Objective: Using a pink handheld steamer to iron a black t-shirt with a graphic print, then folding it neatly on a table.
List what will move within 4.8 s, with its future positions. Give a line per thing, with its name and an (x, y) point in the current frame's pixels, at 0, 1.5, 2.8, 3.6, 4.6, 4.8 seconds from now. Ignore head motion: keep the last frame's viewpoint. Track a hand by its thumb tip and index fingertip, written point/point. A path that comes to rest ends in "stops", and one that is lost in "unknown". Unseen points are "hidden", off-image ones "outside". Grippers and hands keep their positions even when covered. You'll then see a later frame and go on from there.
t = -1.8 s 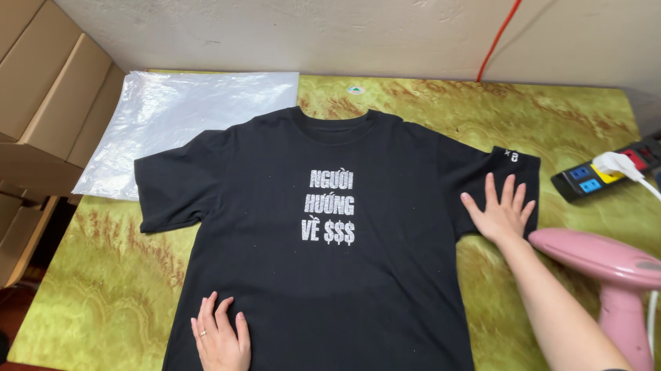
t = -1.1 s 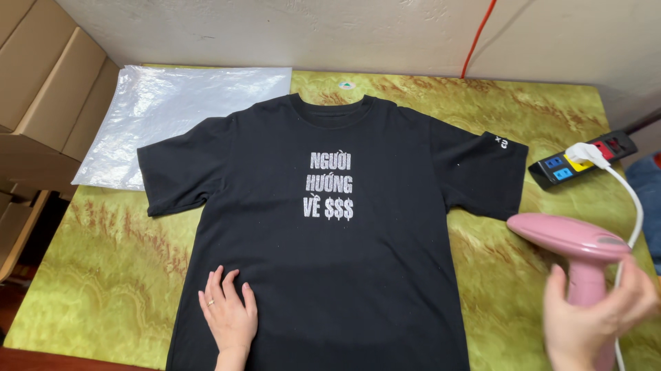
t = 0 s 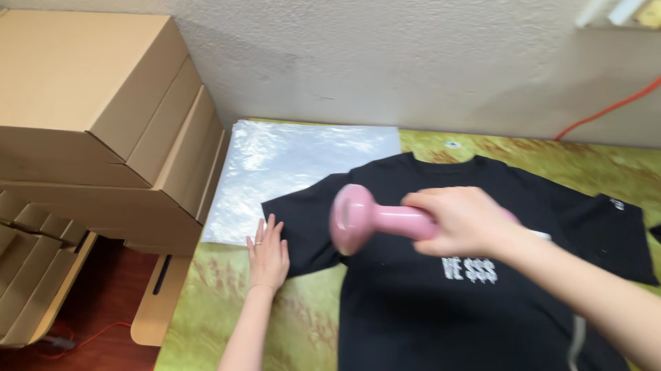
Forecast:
pink handheld steamer: (408, 221) (399, 220) (606, 194) (461, 220) (395, 254) (414, 257)
left hand: (284, 242)/(282, 225) (275, 239)/(272, 218) (359, 216)/(353, 198) (345, 252)/(343, 235) (348, 293)/(344, 263) (349, 289)/(344, 264)
right hand: (418, 249)/(405, 211) (390, 225)/(382, 203) (621, 201)/(606, 172) (491, 226)/(466, 203) (438, 267)/(414, 246) (456, 271)/(430, 242)

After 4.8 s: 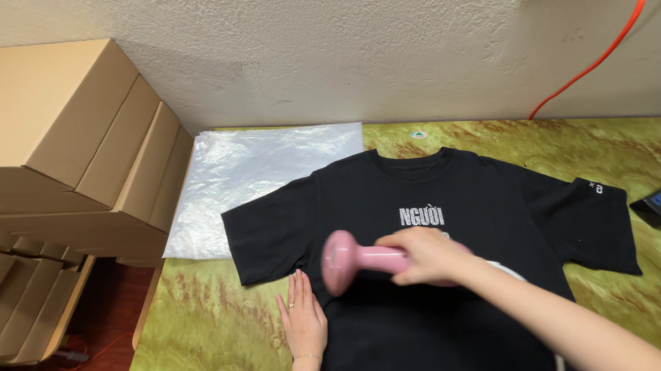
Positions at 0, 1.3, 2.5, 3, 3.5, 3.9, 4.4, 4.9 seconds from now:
pink handheld steamer: (382, 260) outside outside (597, 330) (381, 320) (585, 356) outside outside
left hand: (312, 300)/(304, 275) (471, 276)/(465, 247) (469, 277)/(460, 250) (343, 364)/(326, 343) (347, 369)/(318, 352) outside/(314, 356) outside outside
right hand: (400, 280)/(378, 250) outside/(655, 195) outside (625, 369)/(582, 312) (395, 346)/(370, 308) outside/(570, 332) outside/(556, 360) outside

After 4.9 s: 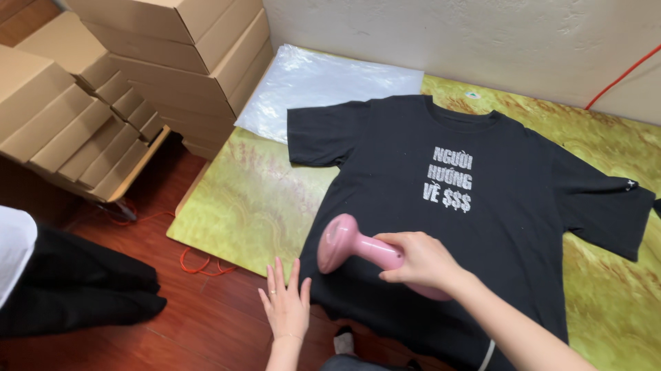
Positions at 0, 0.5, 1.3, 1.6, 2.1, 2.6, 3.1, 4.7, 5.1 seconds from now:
pink handheld steamer: (377, 253) (620, 347) (377, 296) (380, 298) outside outside outside outside (629, 302)
left hand: (309, 282)/(297, 261) (306, 281)/(295, 262) (296, 292)/(290, 289) (298, 292)/(295, 291) (291, 295)/(289, 294) (326, 285)/(322, 265) (354, 271)/(340, 251) (332, 266)/(316, 249) (333, 270)/(313, 255)
right hand: (384, 277)/(372, 243) outside/(611, 329) (380, 331)/(373, 279) (379, 333)/(378, 283) outside outside outside outside (617, 337)/(629, 305)

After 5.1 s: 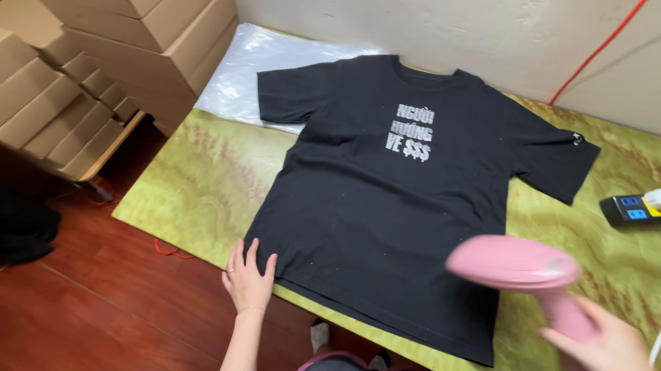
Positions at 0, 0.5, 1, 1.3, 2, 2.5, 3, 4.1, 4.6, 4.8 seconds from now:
black printed t-shirt: (397, 190) (397, 190) (397, 190) (397, 190) (397, 190) (393, 186) (421, 189) (440, 297) (436, 342) (405, 348)
pink handheld steamer: (553, 299) (280, 238) (396, 290) (554, 365) (603, 320) (608, 311) stops
left hand: (273, 257)/(256, 241) (241, 259)/(227, 247) (236, 257)/(239, 252) (233, 257)/(234, 252) (271, 235)/(265, 224) (300, 176)/(291, 163) (350, 173)/(360, 176) (383, 190)/(403, 181) (365, 275)/(362, 258) (332, 288)/(313, 286)
right hand: (537, 333)/(555, 302) (291, 259)/(292, 243) (403, 317)/(396, 294) outside/(549, 365) (582, 329)/(600, 324) (494, 254)/(510, 243) (390, 196)/(392, 189) (372, 340)/(373, 334) outside outside

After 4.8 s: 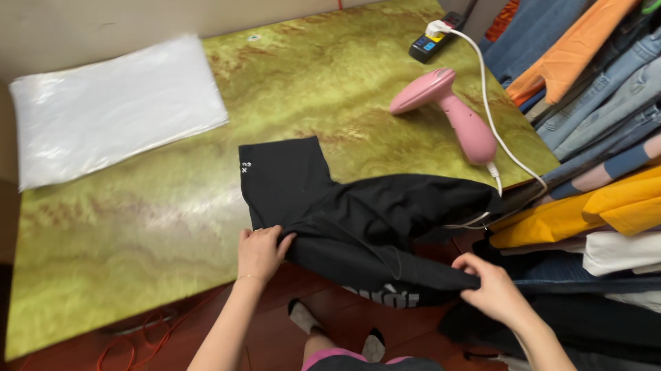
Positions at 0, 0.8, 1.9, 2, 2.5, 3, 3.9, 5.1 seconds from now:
black printed t-shirt: (372, 232) (294, 336) (255, 118) (257, 116) (261, 117) (264, 141) stops
left hand: (292, 235)/(276, 246) outside/(98, 358) (112, 63)/(108, 82) (125, 58)/(121, 78) (165, 74)/(153, 65) (273, 64)/(266, 51) (275, 66)/(267, 51) (123, 141)/(102, 140)
right hand: (468, 294)/(456, 273) (442, 236)/(440, 222) (327, 26)/(326, 23) (319, 29)/(322, 28) (314, 44)/(327, 43) (368, 63)/(367, 65) (350, 40)/(360, 48) (311, 94)/(318, 71)

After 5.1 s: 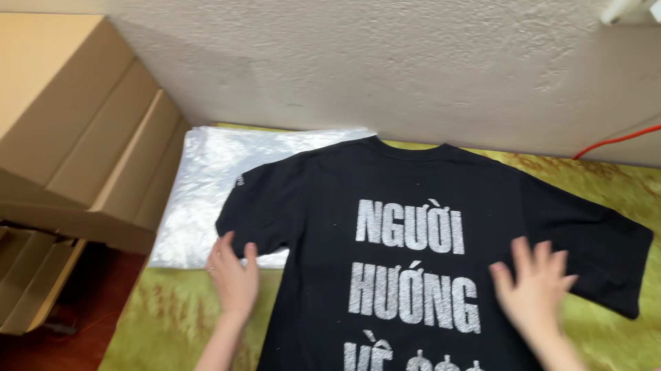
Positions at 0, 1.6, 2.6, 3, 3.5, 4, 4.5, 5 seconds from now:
pink handheld steamer: hidden outside outside outside (628, 226) (562, 206) (597, 236) (500, 207)
left hand: (251, 247)/(231, 235) outside/(368, 348) outside outside outside/(645, 215) (590, 222)/(580, 201) (618, 257)/(611, 228) (525, 222)/(514, 202)
right hand: (494, 269)/(518, 242) outside outside outside (621, 296)/(626, 273) (621, 295)/(634, 267) (631, 297)/(633, 275) (628, 297)/(633, 280)

